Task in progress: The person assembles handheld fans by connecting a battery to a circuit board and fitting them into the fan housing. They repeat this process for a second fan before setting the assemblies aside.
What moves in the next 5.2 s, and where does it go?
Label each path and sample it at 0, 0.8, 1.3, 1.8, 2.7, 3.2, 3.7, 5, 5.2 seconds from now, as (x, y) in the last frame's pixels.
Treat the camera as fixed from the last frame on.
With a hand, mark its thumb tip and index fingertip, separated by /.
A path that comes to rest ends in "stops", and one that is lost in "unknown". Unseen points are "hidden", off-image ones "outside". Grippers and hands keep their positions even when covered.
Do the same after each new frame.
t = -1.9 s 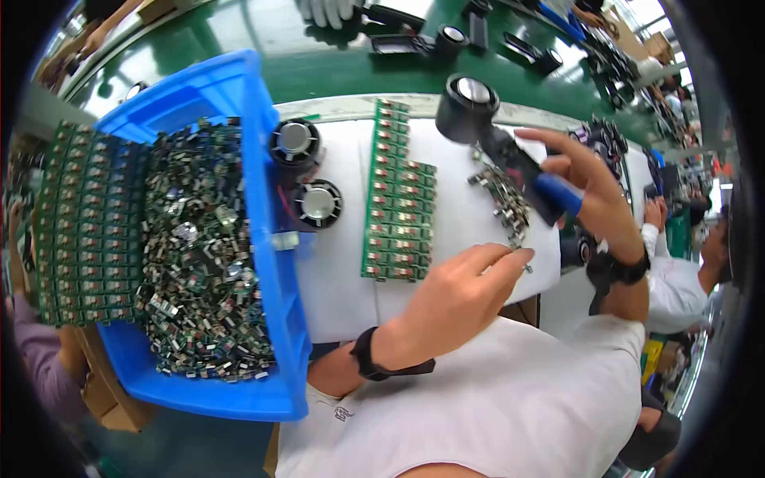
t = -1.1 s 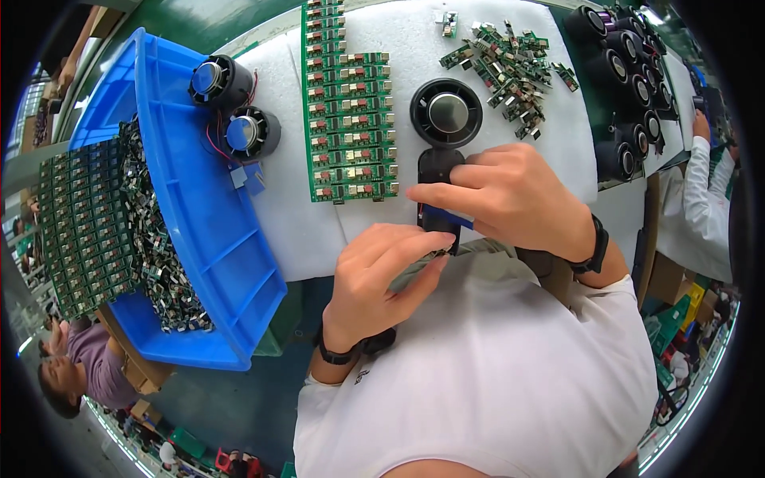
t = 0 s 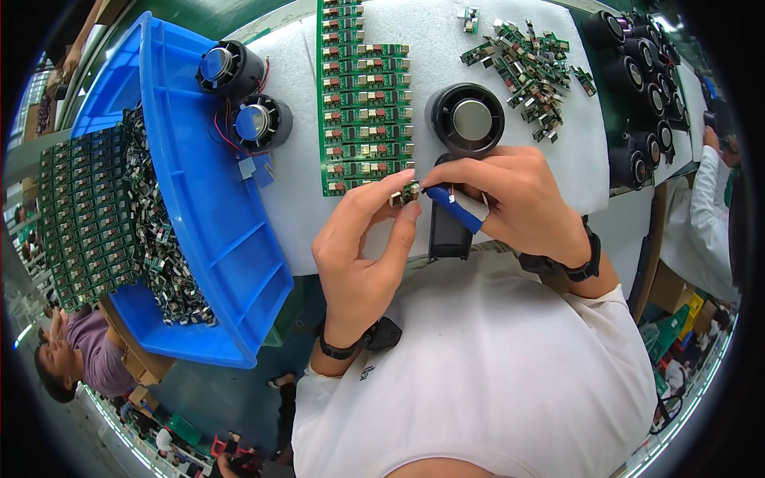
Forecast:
small green circuit board: (406, 194) (414, 190) (429, 201) (439, 208) (438, 201) (438, 205) (438, 205) (430, 195) (430, 195)
left hand: (414, 212)/(402, 176) (415, 207)/(405, 168) (417, 213)/(427, 181) (421, 223)/(434, 195) (424, 216)/(430, 188) (419, 215)/(427, 195) (420, 217)/(430, 196) (408, 209)/(423, 187) (406, 214)/(416, 192)
right hand: (455, 196)/(433, 180) (455, 201)/(435, 184) (457, 211)/(450, 196) (455, 215)/(455, 199) (466, 209)/(460, 190) (464, 210)/(455, 190) (460, 213)/(452, 191) (444, 211)/(438, 187) (450, 211)/(440, 179)

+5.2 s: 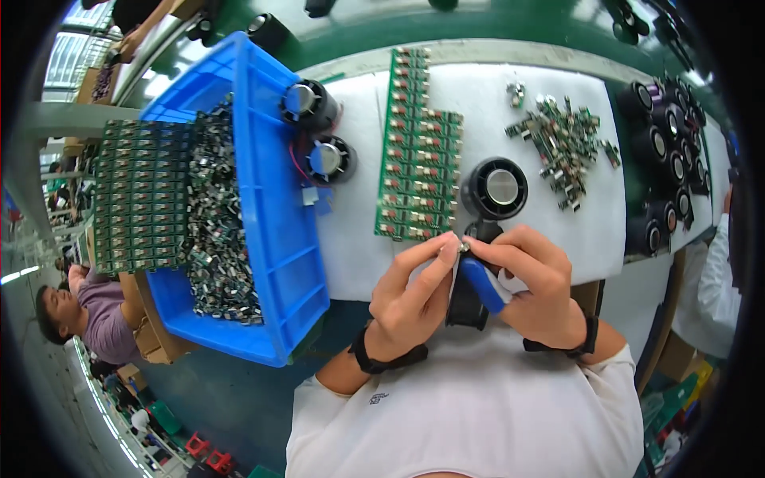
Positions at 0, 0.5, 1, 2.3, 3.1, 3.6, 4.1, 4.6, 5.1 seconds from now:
black handheld fan housing: (485, 225) (511, 159) outside hidden hidden hidden hidden hidden hidden
small green circuit board: (463, 247) (466, 154) hidden hidden hidden hidden hidden hidden hidden
black handheld fan housing: hidden hidden hidden (545, 195) (509, 227) (498, 223) (497, 224) (489, 234) (489, 235)
small green circuit board: hidden hidden hidden (471, 244) (472, 291) (455, 273) (435, 253) (446, 265) (456, 265)
left hand: (440, 261)/(451, 243) (472, 197)/(448, 143) (505, 176)/(514, 140) (467, 271)/(474, 259) (456, 298)/(469, 275) (478, 313)/(495, 300) (442, 267)/(441, 236) (453, 269)/(450, 247) (459, 265)/(461, 246)
right hand: (478, 263)/(473, 234) (500, 114)/(474, 87) outside (537, 262)/(572, 244) (515, 266)/(489, 233) (492, 256)/(478, 235) (489, 258)/(471, 237) (484, 261)/(467, 244) (482, 264)/(470, 247)

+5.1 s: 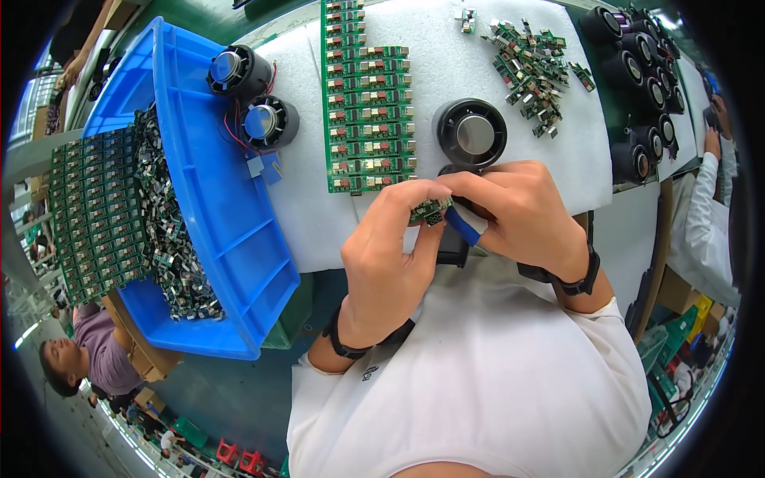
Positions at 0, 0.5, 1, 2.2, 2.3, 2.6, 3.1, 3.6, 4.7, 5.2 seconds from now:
black handheld fan housing: (463, 173) (468, 174) (472, 177) (460, 179) (460, 177) (465, 176) (464, 176) (476, 181) (487, 183) (484, 193)
small green circuit board: (429, 212) (419, 204) (427, 202) (410, 219) (409, 205) (422, 201) (427, 201) (452, 212) hidden hidden
left hand: (433, 211)/(432, 189) (429, 214)/(415, 180) (422, 217)/(415, 178) (417, 221)/(412, 199) (415, 218)/(411, 191) (416, 217)/(414, 184) (417, 217)/(420, 186) (434, 225)/(448, 205) (480, 181)/(457, 116) (491, 178)/(464, 113)
right hand: (459, 207)/(443, 189) (468, 208)/(447, 192) (473, 208)/(451, 195) (459, 208)/(438, 195) (461, 208)/(440, 195) (463, 210)/(447, 197) (459, 210)/(448, 198) (470, 219)/(469, 202) (488, 222)/(486, 204) (491, 228)/(490, 212)

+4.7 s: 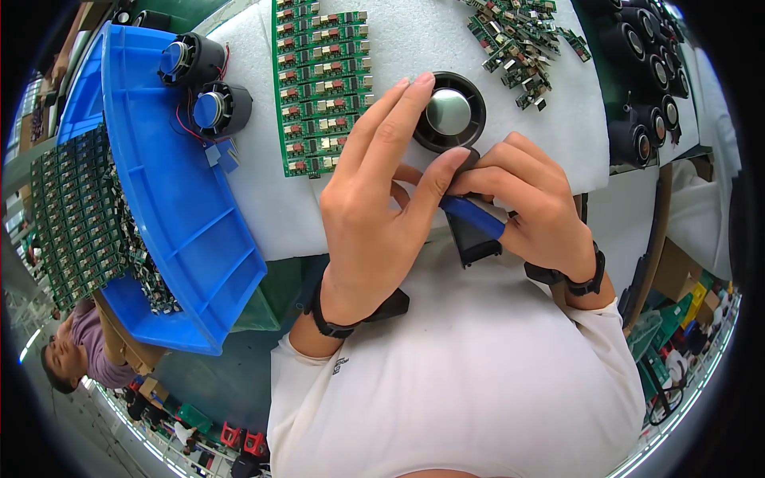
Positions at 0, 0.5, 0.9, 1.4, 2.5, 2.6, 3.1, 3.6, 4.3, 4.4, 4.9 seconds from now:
black handheld fan housing: (460, 160) (457, 172) (460, 170) (445, 167) (452, 166) (451, 166) (453, 165) (460, 160) (454, 163) (452, 163) (440, 166)
small green circuit board: hidden hidden hidden hidden hidden hidden hidden (438, 199) (422, 195) (422, 192) (404, 201)
left hand: (452, 158)/(420, 84) (466, 154)/(429, 81) (478, 154)/(426, 85) (472, 152)/(427, 84) (476, 151)/(430, 82) (476, 150)/(430, 82) (470, 146)/(428, 83) (420, 208)/(396, 146) (415, 209)/(419, 183) (414, 209)/(416, 181) (395, 209)/(393, 183)
right hand: (464, 203)/(461, 184) (469, 210)/(466, 192) (475, 217)/(481, 204) (474, 215)/(468, 202) (466, 209)/(466, 203) (466, 211)/(467, 203) (466, 207)/(464, 197) (483, 219)/(471, 200) (474, 211)/(452, 195) (466, 212)/(444, 193) (446, 207)/(412, 182)

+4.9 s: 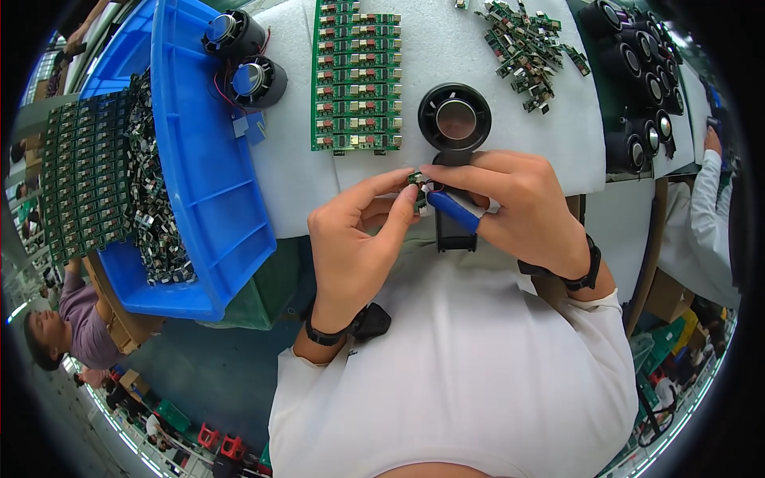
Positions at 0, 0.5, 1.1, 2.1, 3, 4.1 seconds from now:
black handheld fan housing: (454, 158) (458, 160) (466, 147) (463, 144) (457, 143) outside
small green circuit board: (418, 189) (418, 190) (425, 168) (430, 165) (426, 166) outside
left hand: (410, 195)/(410, 172) (412, 196)/(411, 173) (417, 180)/(419, 151) (419, 174)/(423, 148) (411, 179)/(419, 153) outside
right hand: (456, 197)/(429, 169) (455, 192)/(437, 172) (465, 175)/(457, 154) (466, 174)/(457, 156) (440, 178)/(439, 156) (516, 148)/(505, 132)

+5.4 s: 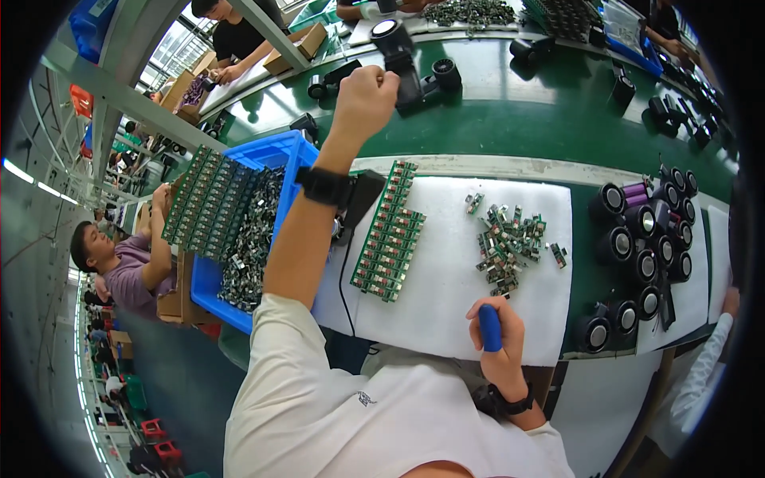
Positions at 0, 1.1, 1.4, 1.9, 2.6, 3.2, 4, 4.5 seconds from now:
black handheld fan housing: (399, 60) (529, 316) (528, 317) (526, 319) (522, 322) (517, 322) stops
small green circuit board: hidden hidden hidden (475, 247) (478, 303) (493, 317) (488, 325) (488, 317)
left hand: (393, 74)/(386, 90) (492, 325)/(484, 320) (485, 303)/(483, 291) (468, 282)/(473, 265) (473, 312)/(484, 291) (476, 322)/(496, 306) (470, 330)/(492, 317) (477, 321)/(495, 306)
right hand: (483, 315)/(473, 317) (516, 329)/(514, 312) (512, 329)/(512, 314) (510, 328)/(511, 314) (505, 331)/(508, 317) (496, 335)/(502, 323) (492, 336)/(500, 324) (486, 351)/(489, 339)

